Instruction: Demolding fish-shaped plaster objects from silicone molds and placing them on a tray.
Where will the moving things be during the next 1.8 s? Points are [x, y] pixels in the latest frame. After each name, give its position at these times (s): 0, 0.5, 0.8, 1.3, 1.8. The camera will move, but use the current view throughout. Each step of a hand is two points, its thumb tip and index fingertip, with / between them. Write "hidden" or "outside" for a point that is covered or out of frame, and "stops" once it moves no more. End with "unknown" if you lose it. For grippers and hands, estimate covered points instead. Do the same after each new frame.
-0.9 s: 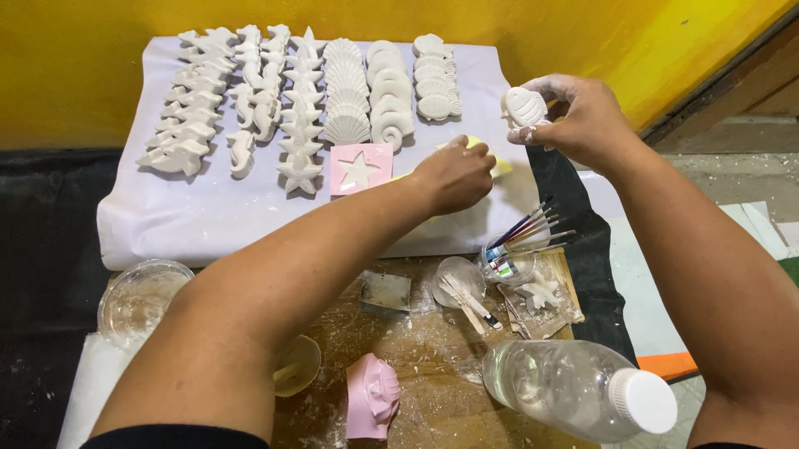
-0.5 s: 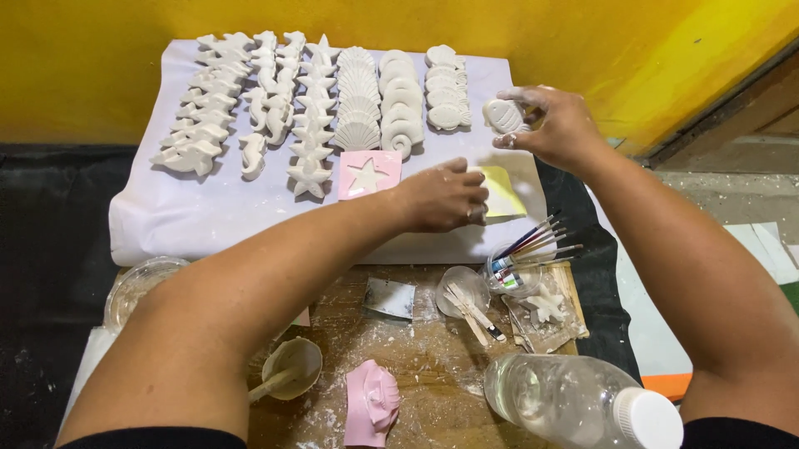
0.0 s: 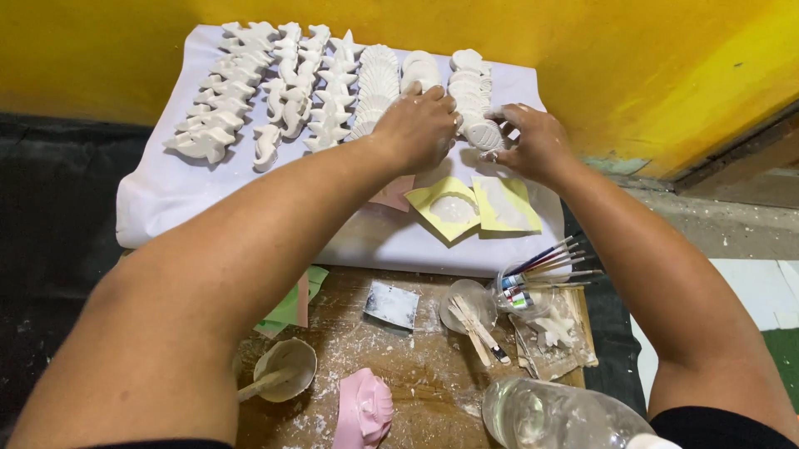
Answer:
left hand: [451, 138]/[447, 127] [429, 130]/[427, 125] [430, 138]/[424, 127] [431, 143]/[428, 129] [475, 180]/[462, 171]
right hand: [488, 155]/[486, 115] [472, 160]/[470, 119] [471, 159]/[467, 118] [490, 155]/[485, 111] [528, 185]/[534, 190]

